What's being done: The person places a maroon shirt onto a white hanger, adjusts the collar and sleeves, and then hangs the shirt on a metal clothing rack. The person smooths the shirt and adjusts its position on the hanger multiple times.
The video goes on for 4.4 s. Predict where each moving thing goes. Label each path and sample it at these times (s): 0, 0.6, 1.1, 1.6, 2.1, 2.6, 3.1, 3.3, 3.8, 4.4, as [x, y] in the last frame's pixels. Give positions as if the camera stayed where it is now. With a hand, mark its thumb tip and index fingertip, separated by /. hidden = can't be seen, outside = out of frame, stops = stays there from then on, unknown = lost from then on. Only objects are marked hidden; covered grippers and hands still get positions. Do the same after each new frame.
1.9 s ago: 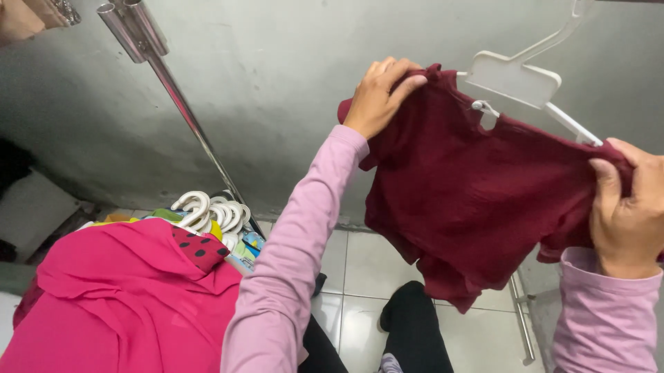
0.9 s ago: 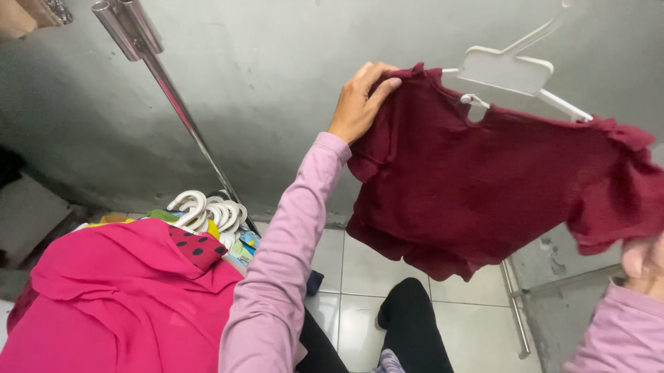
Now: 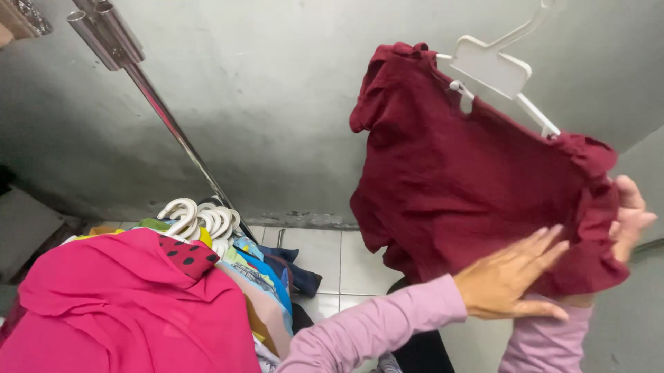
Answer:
maroon ruffled shirt: [477, 181] [425, 172] [441, 178] [436, 179] [460, 187] [456, 192] [457, 188] [463, 179] [439, 180] [440, 171]
white plastic hanger: [491, 67] [474, 74] [492, 70] [481, 71] [486, 73] [484, 78] [481, 77] [481, 73] [469, 71] [476, 63]
left hand: [550, 300]/[556, 231] [417, 201]/[414, 183] [360, 147]/[368, 138] [349, 134]/[362, 128] [345, 132]/[352, 125] [320, 157]/[304, 143] [398, 187]/[395, 167] [420, 194]/[421, 181] [530, 211]/[528, 168] [562, 152]/[570, 105]
right hand: [646, 222]/[622, 190] [431, 238]/[456, 205] [419, 194]/[431, 158] [574, 119]/[613, 90] [606, 171]/[598, 148] [567, 176]/[564, 162] [562, 176]/[557, 166] [560, 177]/[559, 166] [548, 182]/[543, 170] [587, 188]/[567, 150]

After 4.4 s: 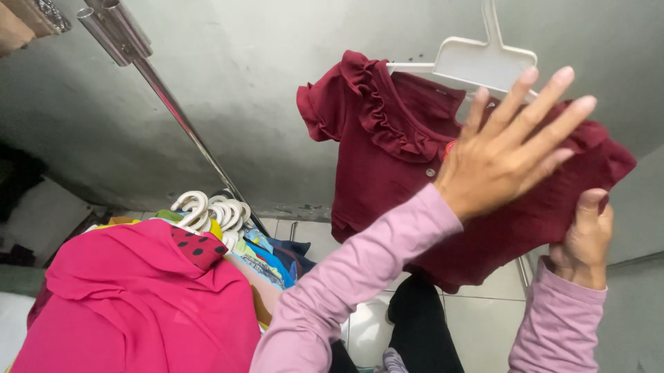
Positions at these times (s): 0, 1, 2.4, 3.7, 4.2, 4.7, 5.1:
maroon ruffled shirt: [446, 171] [446, 175] [482, 167] [453, 166] [455, 177] [481, 193] [475, 181]
white plastic hanger: [485, 62] [479, 75] [505, 65] [494, 64] [501, 67] [515, 75] [519, 73]
left hand: [571, 154]/[580, 106] [376, 106]/[370, 96] [399, 109]/[401, 112] [331, 119]/[329, 124] [358, 140]/[367, 139] [377, 140]/[387, 165] [376, 140]/[388, 164]
right hand: [597, 191]/[579, 151] [542, 113]/[560, 89] [401, 180]/[418, 155] [604, 93]/[590, 92] [572, 150]/[574, 169] [398, 194]/[407, 165] [428, 194]/[430, 175]

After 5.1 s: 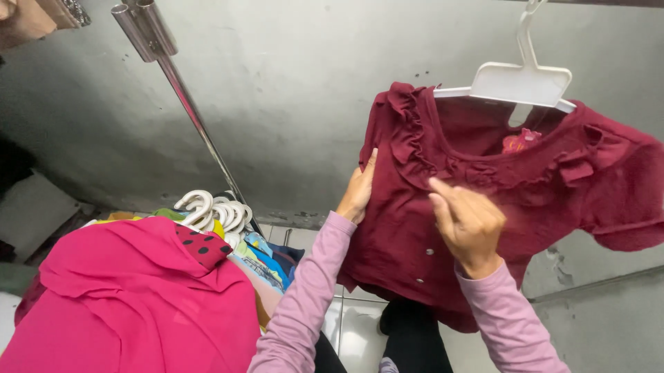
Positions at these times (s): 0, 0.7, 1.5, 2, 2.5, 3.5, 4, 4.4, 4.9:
maroon ruffled shirt: [477, 186] [480, 189] [481, 192] [464, 192] [457, 198] [457, 181] [468, 190] [439, 153] [445, 154]
white plastic hanger: [521, 84] [531, 81] [529, 85] [520, 84] [517, 84] [505, 82] [503, 85] [499, 79] [497, 81]
left hand: [381, 144]/[392, 168] [382, 152]/[398, 165] [379, 155]/[396, 162] [380, 150]/[389, 172] [376, 161]/[380, 165] [419, 204]/[431, 166] [480, 189]/[476, 159] [472, 189]/[473, 174] [466, 187]/[466, 177]
right hand: [432, 198]/[434, 179] [536, 185]/[541, 169] [649, 172]/outside [485, 157]/[501, 135] [439, 141]/[449, 131] [512, 70]/[536, 67] [511, 79]/[534, 66] [515, 184]/[511, 155] [600, 106]/[624, 84]

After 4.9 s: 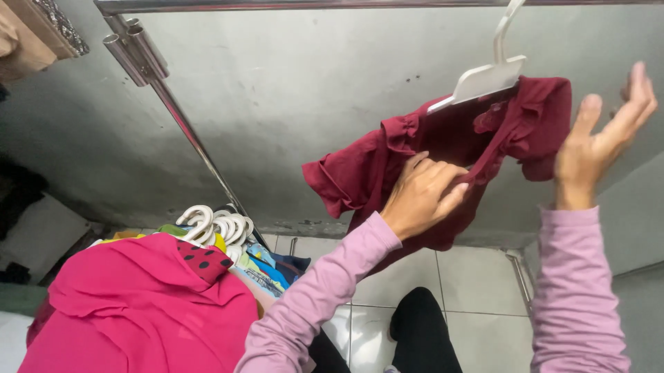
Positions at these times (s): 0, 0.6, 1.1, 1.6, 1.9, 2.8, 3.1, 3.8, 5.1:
maroon ruffled shirt: [441, 153] [458, 180] [458, 177] [450, 186] [446, 178] [465, 174] [469, 185] [460, 183] [473, 193]
left hand: [464, 186]/[463, 175] [446, 172]/[442, 167] [453, 169]/[454, 146] [375, 139]/[343, 110] [383, 182]/[371, 173] [398, 202]/[400, 202] [389, 201]/[393, 209] [389, 202]/[393, 208] [387, 204]/[390, 201]
right hand: [593, 98]/[618, 76] [653, 123]/[631, 135] [566, 95]/[564, 102] [567, 119]/[580, 112] [498, 177]/[506, 168] [381, 221]/[384, 201] [405, 208]/[403, 190] [438, 176]/[440, 167] [364, 195]/[361, 167]

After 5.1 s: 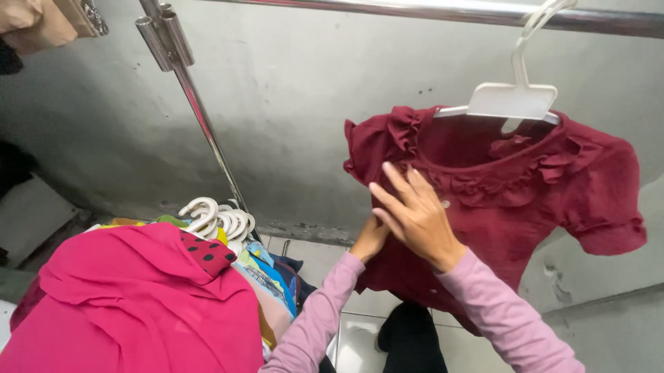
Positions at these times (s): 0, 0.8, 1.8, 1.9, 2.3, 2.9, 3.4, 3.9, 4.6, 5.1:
maroon ruffled shirt: [482, 207] [456, 204] [451, 205] [452, 205] [444, 193] [438, 198] [444, 195] [476, 202] [476, 180] [460, 184]
white plastic hanger: [510, 100] [488, 102] [490, 101] [490, 99] [482, 100] [482, 100] [484, 100] [500, 99] [516, 94] [502, 96]
left hand: [397, 213]/[399, 211] [388, 210]/[388, 207] [381, 208]/[383, 201] [388, 208]/[384, 199] [347, 168]/[360, 164] [351, 158]/[354, 149] [341, 151]/[339, 146] [402, 127]/[377, 84] [416, 134]/[421, 132] [410, 192]/[403, 185]
right hand: [379, 203]/[379, 175] [456, 199]/[457, 173] [579, 162]/[587, 131] [573, 162]/[598, 134] [570, 163]/[612, 144] [593, 151]/[606, 157] [619, 147]/[624, 148] [641, 142]/[619, 141] [480, 174]/[481, 159] [474, 106]/[539, 52]

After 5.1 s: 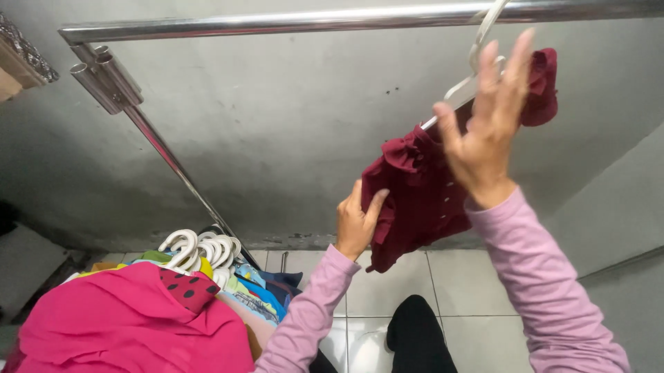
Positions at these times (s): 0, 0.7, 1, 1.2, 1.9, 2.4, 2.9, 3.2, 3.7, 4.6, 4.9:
maroon ruffled shirt: [431, 181] [417, 184] [419, 178] [439, 170] [454, 177] [465, 193] [445, 193] [446, 195] [475, 204] [460, 207] [454, 209]
white plastic hanger: [462, 92] [467, 88] [466, 87] [469, 94] [485, 88] [484, 89] [480, 94] [487, 90] [502, 95] [494, 96] [497, 92]
left hand: [383, 194]/[377, 187] [370, 200]/[368, 179] [381, 210]/[383, 200] [426, 252]/[421, 234] [498, 208]/[496, 160] [384, 153]/[343, 135] [318, 156]/[317, 160] [366, 183]/[378, 180] [384, 199]/[387, 214] [366, 198]/[370, 214] [366, 198]/[368, 215]
right hand: [432, 105]/[486, 49] [430, 198]/[438, 165] [413, 198]/[410, 193] [501, 118]/[525, 74] [551, 164]/[544, 126] [590, 138]/[571, 132] [581, 133]/[567, 132] [590, 125]/[578, 129] [386, 212]/[385, 188] [424, 249]/[420, 212] [476, 196]/[498, 162]

